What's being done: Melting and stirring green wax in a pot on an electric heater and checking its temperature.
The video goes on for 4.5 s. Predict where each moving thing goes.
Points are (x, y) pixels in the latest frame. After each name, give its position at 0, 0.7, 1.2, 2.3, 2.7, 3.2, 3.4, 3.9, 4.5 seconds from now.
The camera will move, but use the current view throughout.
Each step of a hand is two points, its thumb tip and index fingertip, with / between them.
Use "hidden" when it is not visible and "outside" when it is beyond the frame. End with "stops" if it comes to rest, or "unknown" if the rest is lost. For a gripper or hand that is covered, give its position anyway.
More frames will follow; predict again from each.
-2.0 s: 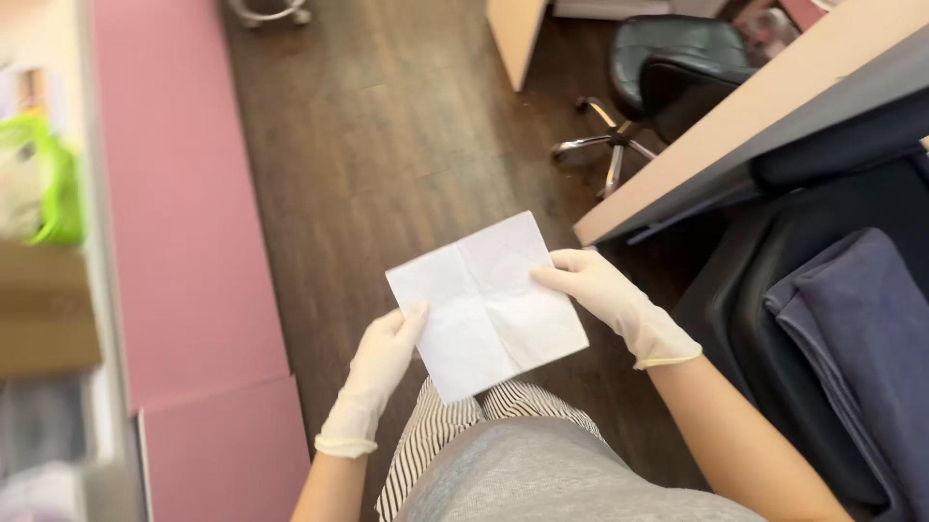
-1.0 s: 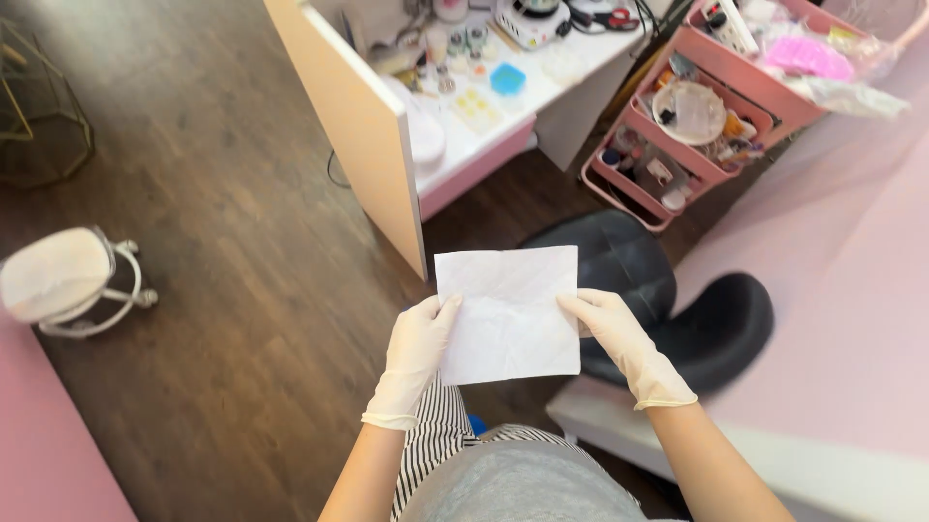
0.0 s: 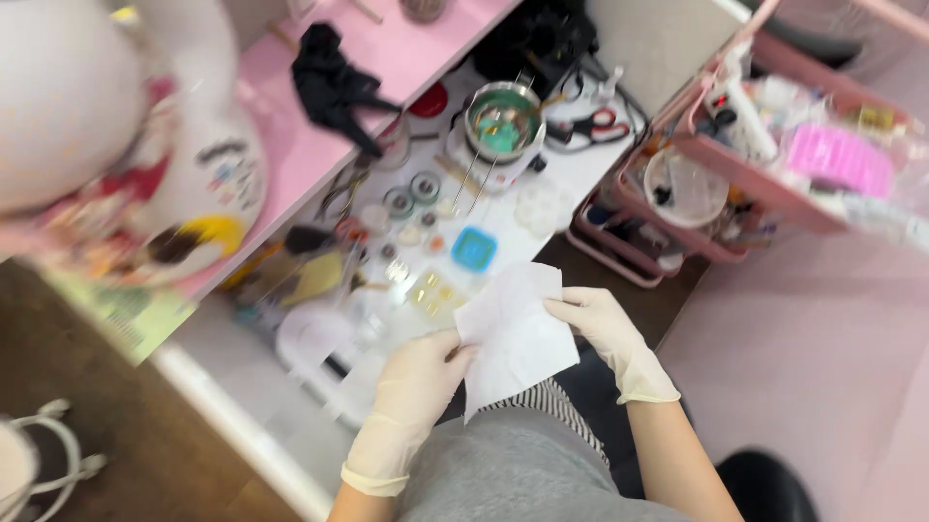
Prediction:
white paper tissue: (515, 336) (535, 238) (538, 205) (561, 178) stops
left hand: (473, 353)/(466, 350) (474, 325)/(469, 307) (467, 310)/(461, 304) (437, 124)/(445, 147) (413, 103)/(424, 118) (391, 110)/(406, 125) (392, 134)/(409, 137) (387, 174)/(398, 174) (393, 181)/(390, 176)
right hand: (547, 305)/(538, 301) (581, 206)/(581, 199) (564, 170)/(555, 153) (637, 343)/(631, 335) (622, 305)/(616, 301) (586, 268)/(581, 268) unknown

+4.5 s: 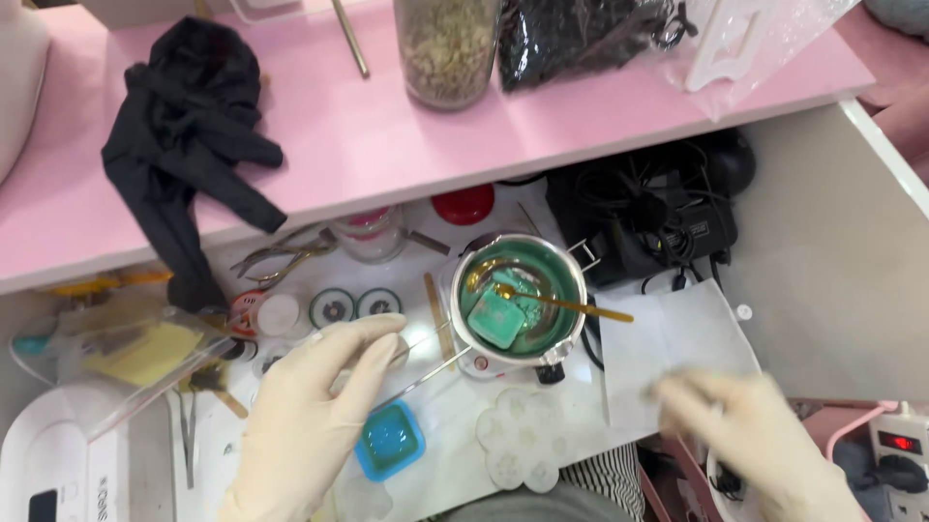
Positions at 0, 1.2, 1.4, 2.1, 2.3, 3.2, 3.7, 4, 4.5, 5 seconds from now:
steel melting pot with wire handle: (518, 297) (504, 290) (505, 288) (503, 294) (508, 295) (504, 289) stops
gold stirring spoon: (563, 303) (542, 290) (535, 292) (513, 298) (515, 317) (527, 309) (504, 309) (514, 303) (508, 302) (517, 306)
green wax block: (496, 318) (498, 288) (499, 286) (495, 292) (501, 315) (490, 311) (473, 309) (486, 289) (493, 300) (490, 288)
left hand: (390, 349)/(395, 325) (426, 371)/(405, 333) (427, 369)/(407, 331) (427, 367)/(406, 328) (428, 367)/(408, 330) (428, 365)/(406, 330) stops
right hand: (656, 395)/(645, 393) (582, 297)/(562, 288) (589, 302)/(576, 293) (550, 317)/(544, 306) (546, 335)/(541, 324) (556, 315)/(553, 306) (540, 335)/(536, 315) (540, 328)/(539, 312) (534, 329)/(532, 312) (545, 335)/(542, 316)

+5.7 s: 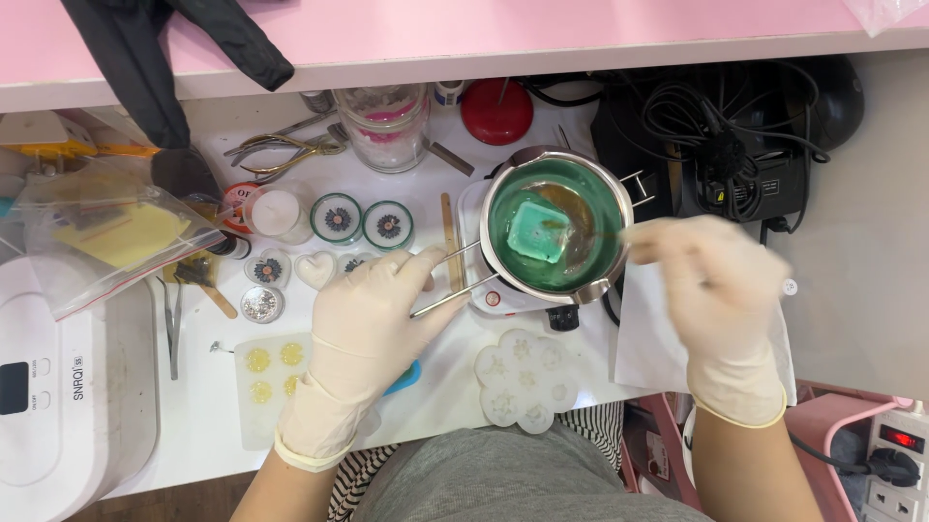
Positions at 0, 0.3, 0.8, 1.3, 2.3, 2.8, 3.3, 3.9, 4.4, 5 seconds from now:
gold stirring spoon: (592, 232) (629, 225) (629, 238) (593, 243) (563, 264) (560, 240) (568, 256) (573, 245) (579, 246) (600, 223)
green wax block: (539, 232) (539, 239) (525, 241) (518, 222) (529, 240) (530, 238) (525, 242) (523, 233) (521, 243) (528, 237)
right hand: (660, 232)/(645, 239) (701, 208)/(681, 226) (713, 206)/(678, 221) (682, 227)/(651, 232) (594, 291)/(596, 276) (612, 260)/(608, 254) (609, 278)/(611, 267) (615, 253)/(609, 249) (645, 251)/(636, 254) (667, 230)/(653, 239)

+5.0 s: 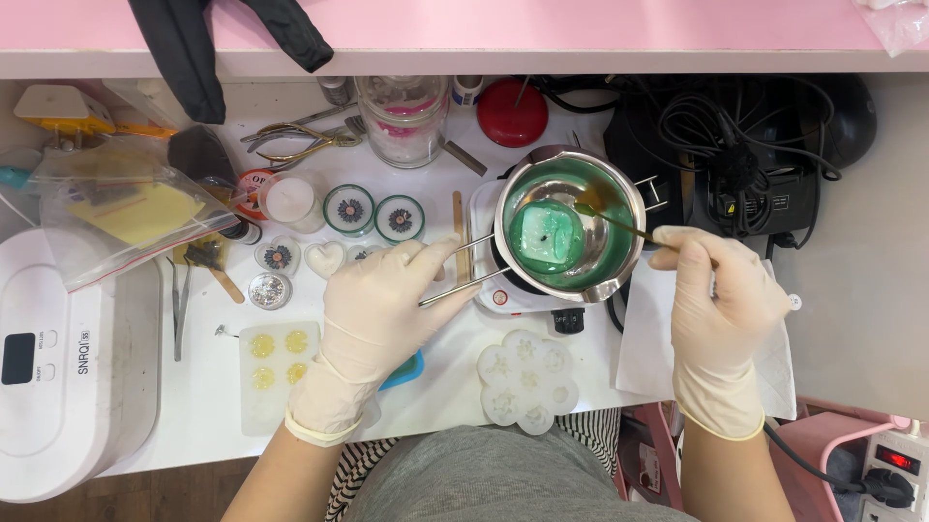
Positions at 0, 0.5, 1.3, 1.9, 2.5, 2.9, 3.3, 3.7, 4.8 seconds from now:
gold stirring spoon: (621, 225) (643, 244) (596, 265) (590, 262) (589, 254) (584, 259) stops
right hand: (690, 235)/(674, 244) (731, 225)/(696, 237) (638, 284)/(639, 277) (621, 290)/(624, 277) (614, 277)/(615, 264) (605, 274)/(605, 264) (611, 272)/(613, 267) (603, 270)/(605, 264) (608, 279)/(619, 268)

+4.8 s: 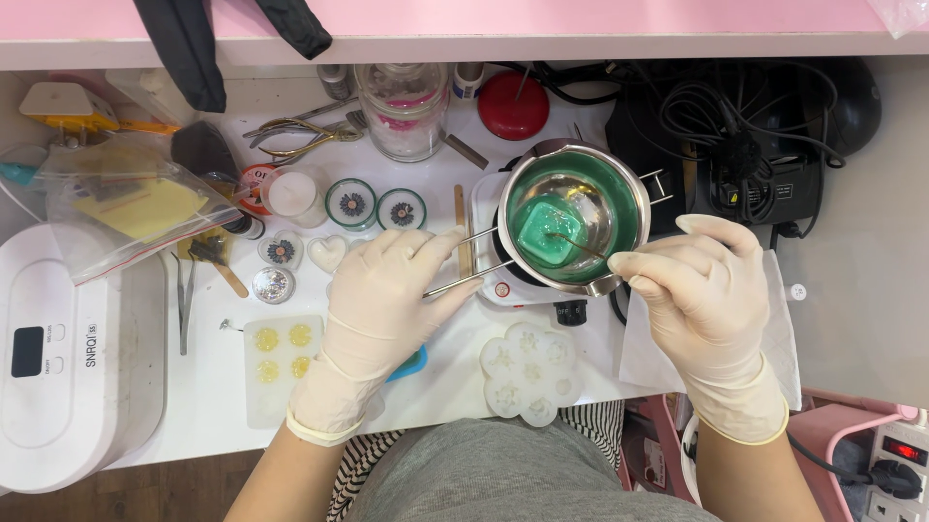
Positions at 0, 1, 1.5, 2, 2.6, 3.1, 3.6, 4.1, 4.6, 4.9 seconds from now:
gold stirring spoon: (584, 248) (603, 246) (635, 226) (619, 258) (610, 259) (649, 227) (644, 247) (661, 234) (636, 235) (634, 219)
right hand: (610, 274)/(621, 263) (647, 244)/(636, 249) (703, 221)/(680, 220) (700, 237)/(670, 245) (688, 234)/(655, 246) (721, 224)/(702, 238) (732, 225)/(697, 239) (748, 216)/(717, 234) (733, 214)/(700, 224) (724, 220)/(710, 223)

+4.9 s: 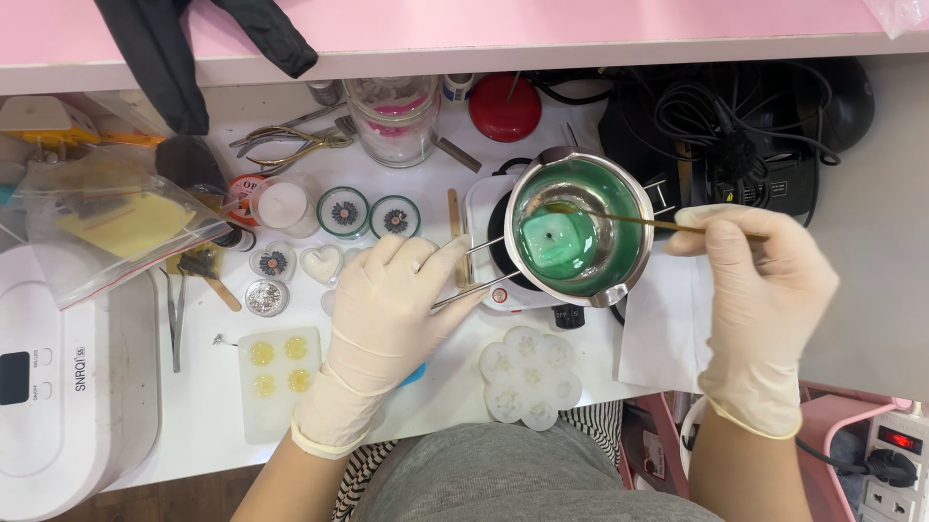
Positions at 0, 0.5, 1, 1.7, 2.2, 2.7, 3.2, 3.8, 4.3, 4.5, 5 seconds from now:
gold stirring spoon: (627, 219) (642, 241) (622, 286) (607, 248) (636, 228) (651, 243) (655, 252) (670, 224) (673, 246) (674, 222) (673, 234)
right hand: (717, 218)/(703, 221) (708, 225)/(692, 227) (707, 289)/(691, 299) (662, 262)/(664, 263) (700, 233)/(691, 247) (725, 213)/(700, 226) (725, 236)/(708, 245) (724, 212)/(719, 218) (741, 205)/(732, 218) (732, 200)/(725, 215) (733, 200)/(721, 213)

